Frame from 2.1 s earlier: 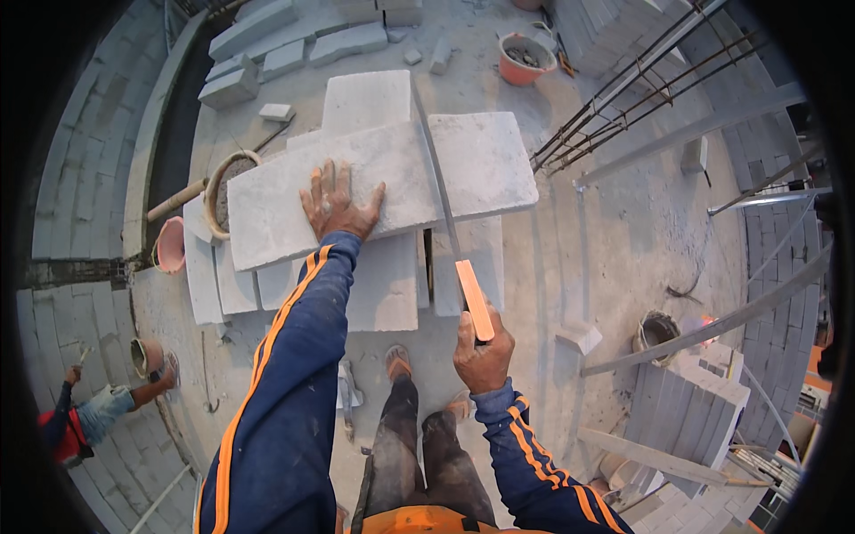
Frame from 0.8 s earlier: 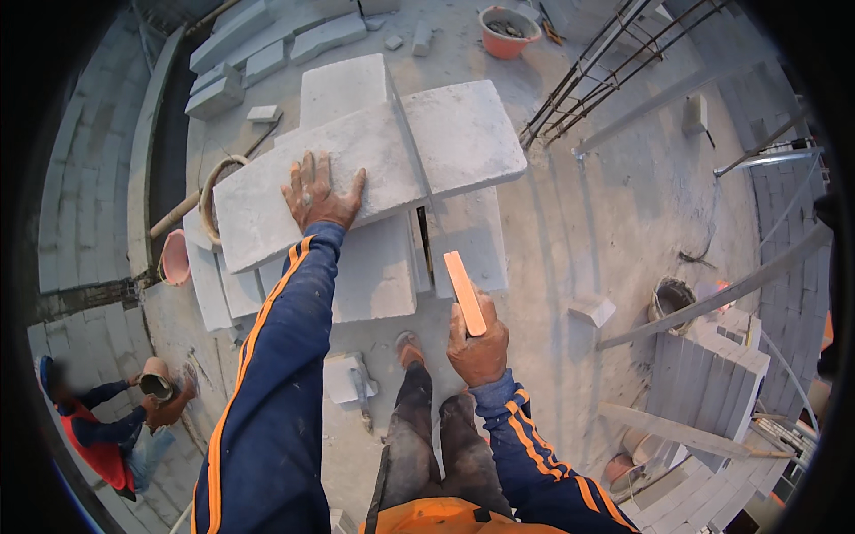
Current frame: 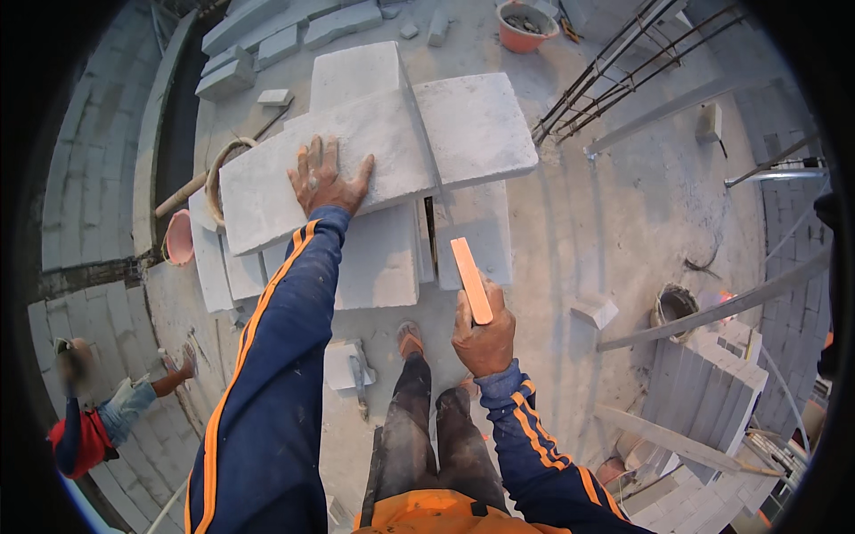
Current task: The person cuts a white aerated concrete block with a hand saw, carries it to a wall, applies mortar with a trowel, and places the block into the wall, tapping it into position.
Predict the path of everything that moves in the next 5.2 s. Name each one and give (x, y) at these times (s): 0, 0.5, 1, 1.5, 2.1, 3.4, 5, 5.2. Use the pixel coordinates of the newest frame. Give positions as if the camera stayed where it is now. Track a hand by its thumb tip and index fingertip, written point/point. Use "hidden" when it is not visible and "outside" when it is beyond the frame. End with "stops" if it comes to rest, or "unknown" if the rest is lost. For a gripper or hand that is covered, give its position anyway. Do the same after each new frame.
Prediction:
hand saw with orange handle: (453, 230) (457, 254) (465, 281) (469, 313) (468, 282) (464, 290) (442, 203) (465, 289)
right hand: (464, 316)/(478, 293) (467, 334)/(480, 313) (475, 359)/(488, 337) (476, 388)/(481, 374) (476, 358)/(489, 338) (472, 366)/(482, 347) (451, 287)/(468, 268) (465, 360)/(484, 337)

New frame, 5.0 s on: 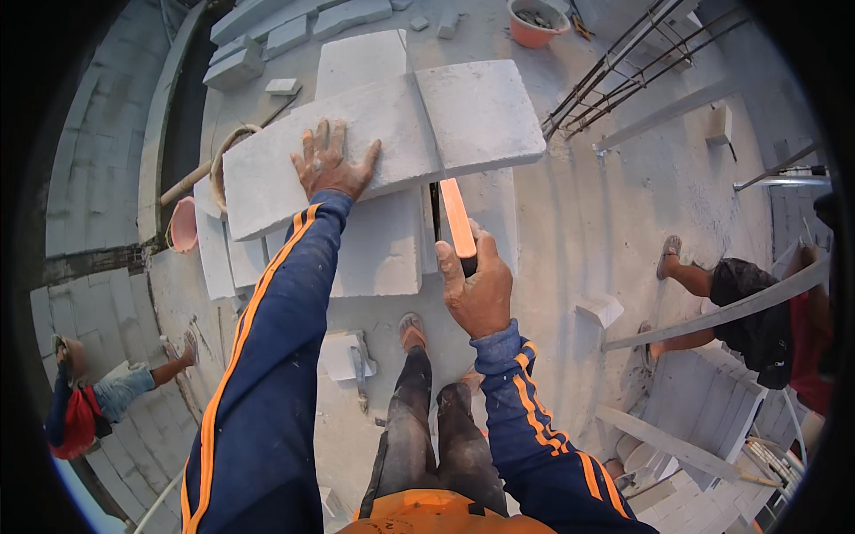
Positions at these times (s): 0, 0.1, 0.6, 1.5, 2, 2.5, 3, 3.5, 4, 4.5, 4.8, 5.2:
hand saw with orange handle: (448, 184) (469, 273) (473, 274) (470, 279) (479, 295) (478, 285) (470, 271) (468, 253) (465, 242) (462, 221) (481, 285) (480, 267)
right hand: (454, 270)/(472, 251) (466, 346)/(487, 323) (473, 349)/(489, 328) (474, 351)/(490, 331) (480, 358)/(491, 338) (483, 349)/(496, 326) (476, 347)/(490, 329) (472, 332)/(487, 311) (472, 313)/(485, 290) (472, 295)/(485, 273) (482, 340)/(493, 320) (486, 323)/(495, 305)

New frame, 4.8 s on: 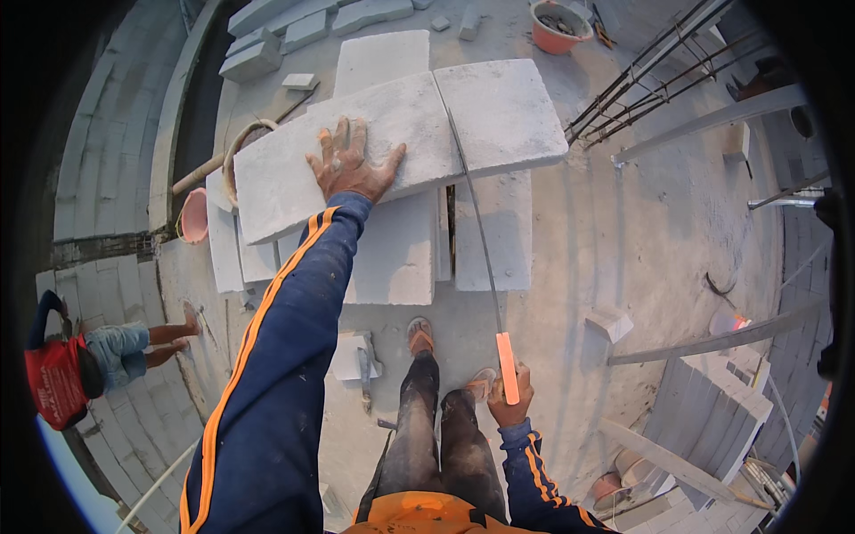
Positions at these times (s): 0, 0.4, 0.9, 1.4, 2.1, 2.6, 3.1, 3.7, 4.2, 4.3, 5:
hand saw with orange handle: (496, 304) (495, 285) (500, 305) (508, 295) (481, 197) (483, 219) (490, 251) (508, 318) (505, 309) (490, 246) (495, 272)
right hand: (494, 360)/(506, 341) (498, 343)/(509, 325) (508, 367)/(515, 353) (519, 360)/(527, 345) (502, 281)/(509, 260) (505, 305)/(511, 284) (510, 331)/(516, 313) (519, 375)/(524, 361) (517, 363)/(521, 349) (506, 311)/(511, 296) (510, 332)/(516, 320)

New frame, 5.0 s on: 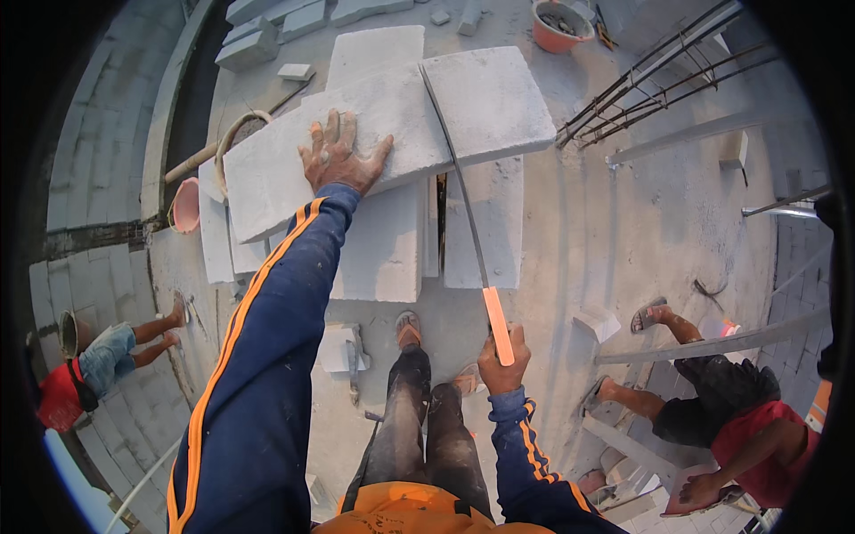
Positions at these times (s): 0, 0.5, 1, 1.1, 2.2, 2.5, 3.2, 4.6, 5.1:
hand saw with orange handle: (482, 270) (491, 304) (529, 248) (516, 239) (514, 214) (514, 214) (514, 214) (514, 214) hidden
long white aerated concrete block: (339, 147) (338, 147) (341, 150) (341, 148) (330, 181) (328, 194) (332, 218) (357, 260) (445, 400)
small white concrete block offcut: hidden hidden hidden hidden hidden hidden (478, 205) (500, 197) (500, 197)
left hand: (390, 143)/(349, 115) (387, 144)/(345, 115) (389, 147)/(349, 118) (389, 148)/(348, 118) (239, 164)/(255, 177) (239, 196)/(254, 205) (233, 208)/(248, 211) (355, 216)/(368, 234) (420, 356)/(407, 351)
right hand: (495, 330)/(502, 319) (503, 375)/(509, 364) (497, 335)/(511, 314) (487, 309)/(501, 286) (526, 208)/(517, 227) (526, 196)/(525, 220) (504, 222)/(514, 248) (460, 261)/(458, 275) (513, 434)/(491, 420)

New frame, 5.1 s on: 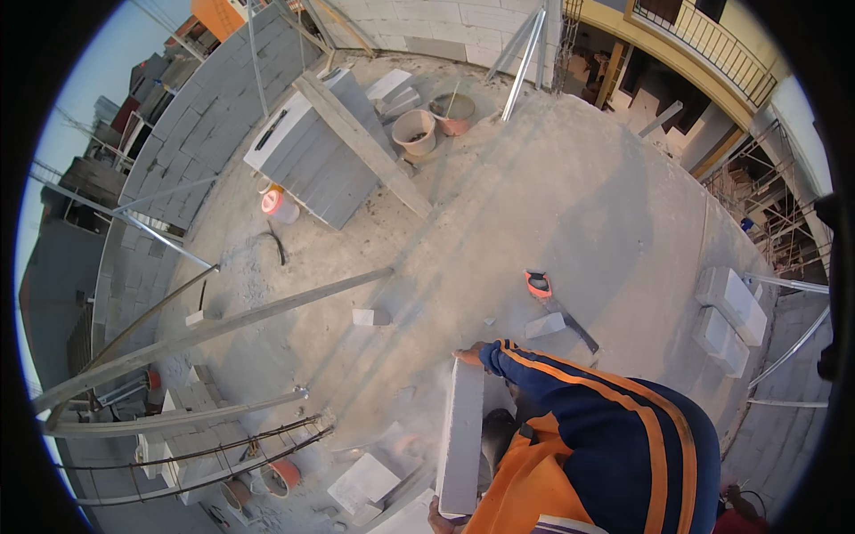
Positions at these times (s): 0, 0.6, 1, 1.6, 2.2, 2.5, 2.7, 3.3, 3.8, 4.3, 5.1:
long white aerated concrete block: (461, 435) (451, 398) (437, 357) (425, 235) (516, 90) (521, 43) (503, 5) outside outside outside outside
left hand: (428, 496)/(446, 485) (408, 427)/(420, 430) (399, 377)/(409, 385) (417, 228)/(424, 242) (494, 76)/(493, 97) (502, 64)/(508, 82) (486, 44)/(489, 61) outside outside stops
right hand: (452, 352)/(470, 354) (631, 404)/(631, 410) (581, 343)/(579, 346) (566, 266)/(572, 265) (527, 94)/(549, 116) (519, 41)/(548, 41) (504, 9)/outside outside outside outside outside

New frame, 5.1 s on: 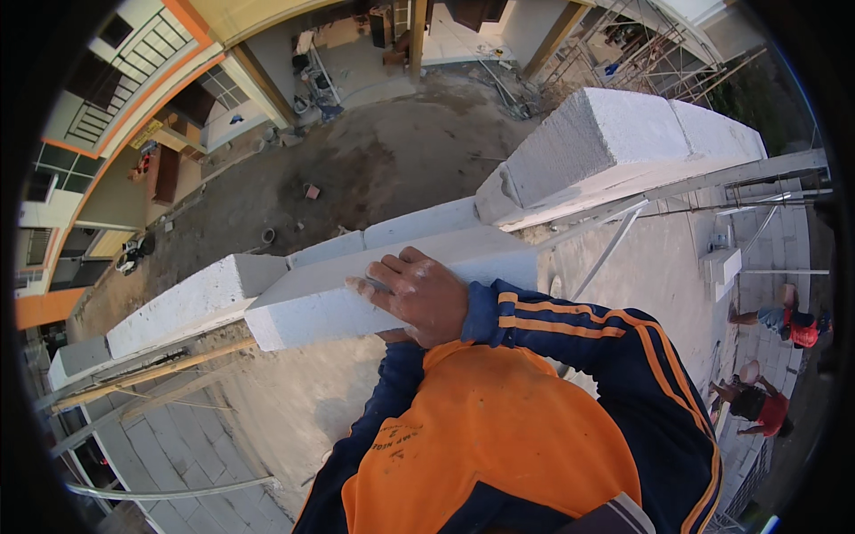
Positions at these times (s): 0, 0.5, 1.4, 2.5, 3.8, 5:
long white aerated concrete block: (387, 283) (390, 291) (385, 294) (374, 269) (407, 329) (624, 305)
left hand: (374, 287)/(386, 264) (386, 288)/(396, 267) (425, 298)/(412, 280) (355, 305)/(371, 278) (347, 369)/(352, 333) (615, 310)/(627, 282)
right hand: (396, 330)/(356, 282) (403, 327)/(357, 289) (403, 326)/(359, 284) (429, 291)/(378, 245) (491, 353)/(476, 297) (553, 388)/(554, 382)

